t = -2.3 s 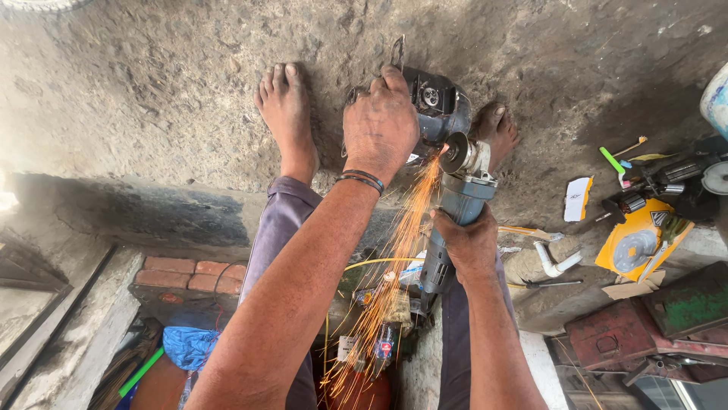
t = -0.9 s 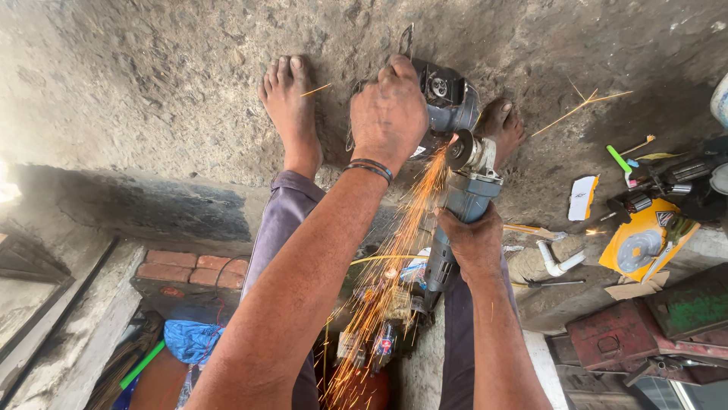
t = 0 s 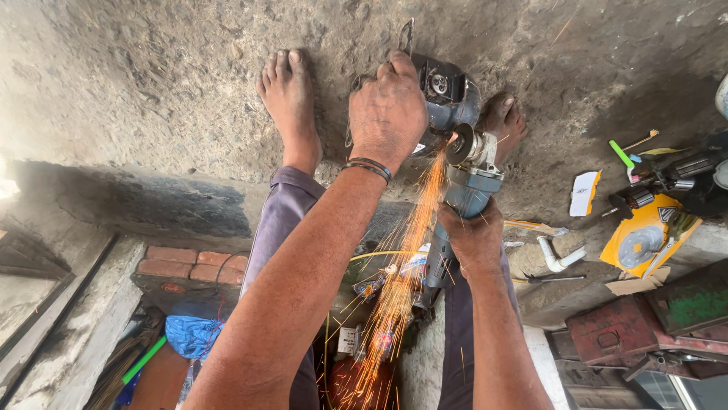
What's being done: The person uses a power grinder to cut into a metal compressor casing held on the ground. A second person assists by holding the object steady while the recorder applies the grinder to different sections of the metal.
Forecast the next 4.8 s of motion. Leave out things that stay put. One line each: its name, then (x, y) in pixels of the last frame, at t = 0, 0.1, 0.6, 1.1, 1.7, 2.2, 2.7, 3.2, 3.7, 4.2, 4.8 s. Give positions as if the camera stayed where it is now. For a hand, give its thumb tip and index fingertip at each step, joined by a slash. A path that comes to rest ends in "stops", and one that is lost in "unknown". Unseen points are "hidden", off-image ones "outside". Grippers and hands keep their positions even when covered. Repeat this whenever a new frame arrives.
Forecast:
left hand: (405, 83)/(392, 63) (405, 85)/(394, 61) (406, 81)/(394, 62) (404, 85)/(393, 61) (406, 82)/(394, 62) (407, 81)/(393, 57) (409, 77)/(396, 58) (409, 77)/(399, 60) (408, 78)/(395, 53) (409, 75)/(399, 58) (408, 60)/(398, 46)
right hand: (441, 208)/(455, 192) (440, 208)/(454, 193) (438, 208)/(454, 193) (442, 207)/(451, 196) (439, 209)/(454, 194) (440, 208)/(455, 195) (439, 209)/(454, 195) (438, 207)/(452, 192) (435, 205)/(446, 197) (432, 203)/(453, 189) (451, 198)/(475, 177)

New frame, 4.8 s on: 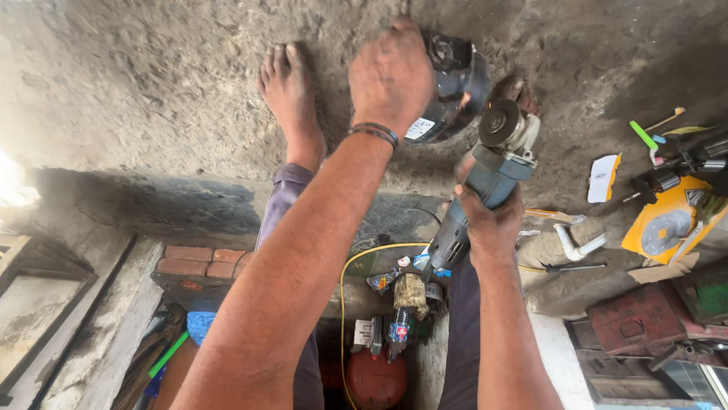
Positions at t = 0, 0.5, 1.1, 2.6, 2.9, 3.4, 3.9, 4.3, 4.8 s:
blue-grey angle grinder: (489, 184) (475, 183) (475, 182) (471, 182) stops
left hand: (409, 45)/(398, 30) (409, 36)/(402, 29) (410, 39)/(402, 30) (409, 40)/(401, 29) (412, 39)/(397, 13) (412, 40)/(396, 11) (409, 38)/(401, 27) (411, 34)/(403, 28) (413, 37)/(403, 33)
right hand: (459, 188)/(484, 165) (446, 191)/(466, 173) (444, 192)/(466, 170) (438, 191)/(463, 172) stops

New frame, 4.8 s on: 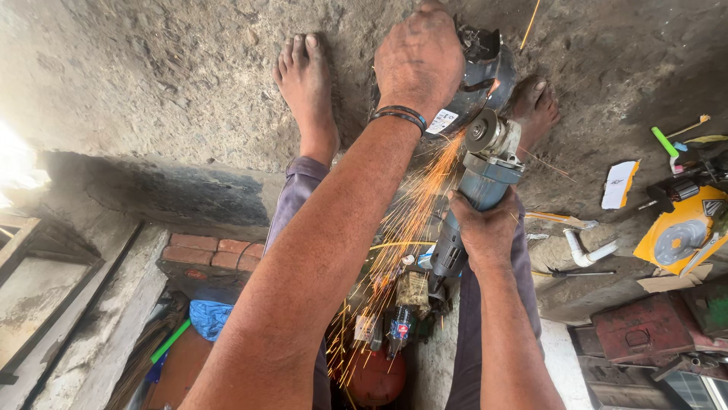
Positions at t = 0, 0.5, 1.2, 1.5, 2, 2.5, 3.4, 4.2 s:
left hand: (437, 34)/(427, 29) (438, 32)/(430, 33) (439, 33)/(436, 37) (442, 31)/(440, 30) (442, 27)/(440, 22) (443, 23)/(439, 23) (444, 17)/(442, 29) (444, 12)/(440, 28)

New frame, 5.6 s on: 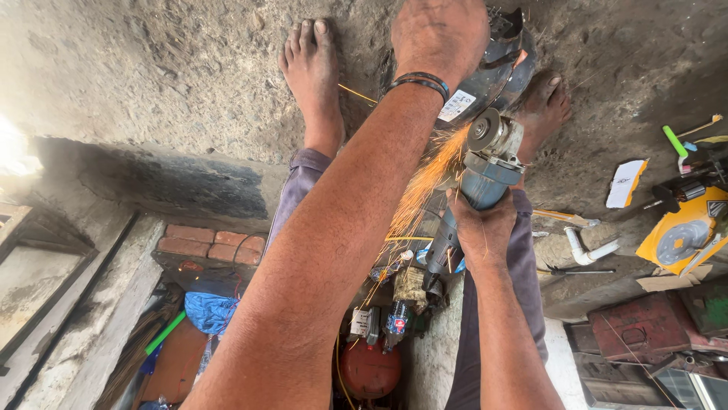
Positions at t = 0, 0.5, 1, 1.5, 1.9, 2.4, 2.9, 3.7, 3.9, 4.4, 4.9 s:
blue-grey angle grinder: (485, 183) (484, 183) (484, 184) (483, 184) (483, 183) (482, 182) (481, 184) (478, 185) (490, 189) (507, 188) (503, 188)
black metal compressor casing: (481, 71) (481, 71) (482, 70) (482, 71) (482, 70) (482, 69) (481, 71) (481, 76) (484, 75) (454, 71) (453, 69)
left hand: outside/(461, 11) outside/(461, 16) (466, 8)/(460, 21) (467, 8)/(462, 32) outside/(465, 39) outside/(466, 33) (469, 6)/(463, 40) (471, 10)/(466, 38) outside/(467, 28) (424, 10)/(418, 32) (414, 23)/(399, 28)
right hand: (450, 194)/(476, 179) (449, 193)/(476, 176) (450, 194)/(475, 177) (448, 193)/(477, 176) (450, 195)/(475, 179) (449, 193)/(475, 179) (446, 190)/(473, 176) (445, 192)/(469, 175) (458, 191)/(479, 176) (475, 194)/(491, 180) (472, 201)/(495, 178)

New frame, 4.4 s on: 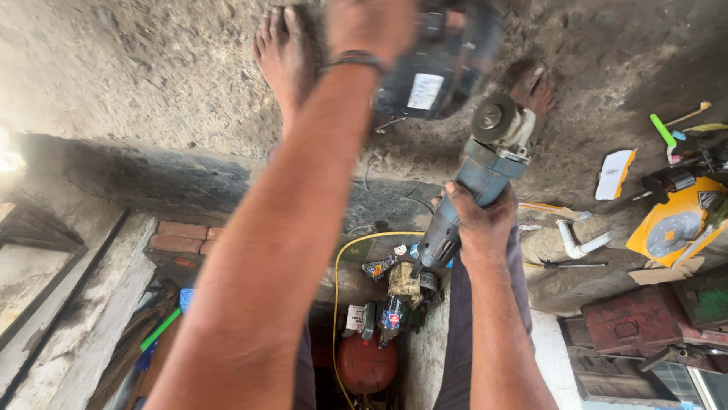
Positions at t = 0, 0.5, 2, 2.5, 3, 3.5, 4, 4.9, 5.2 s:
blue-grey angle grinder: (482, 179) (479, 180) (481, 167) stops
left hand: outside/(392, 19) (384, 8)/(370, 14) (383, 17)/outside (381, 14)/outside (381, 17)/outside (381, 35)/(368, 6) (477, 280)/(429, 235) (479, 245)/(447, 219) (479, 245)/(452, 222)
right hand: (450, 185)/(467, 171) (448, 193)/(471, 169) (452, 186)/(479, 160) (453, 180)/(482, 153) (452, 178)/(486, 147) (448, 175)/(475, 155) (451, 173)/(478, 151) (447, 178)/(481, 152) (447, 182)/(478, 157)

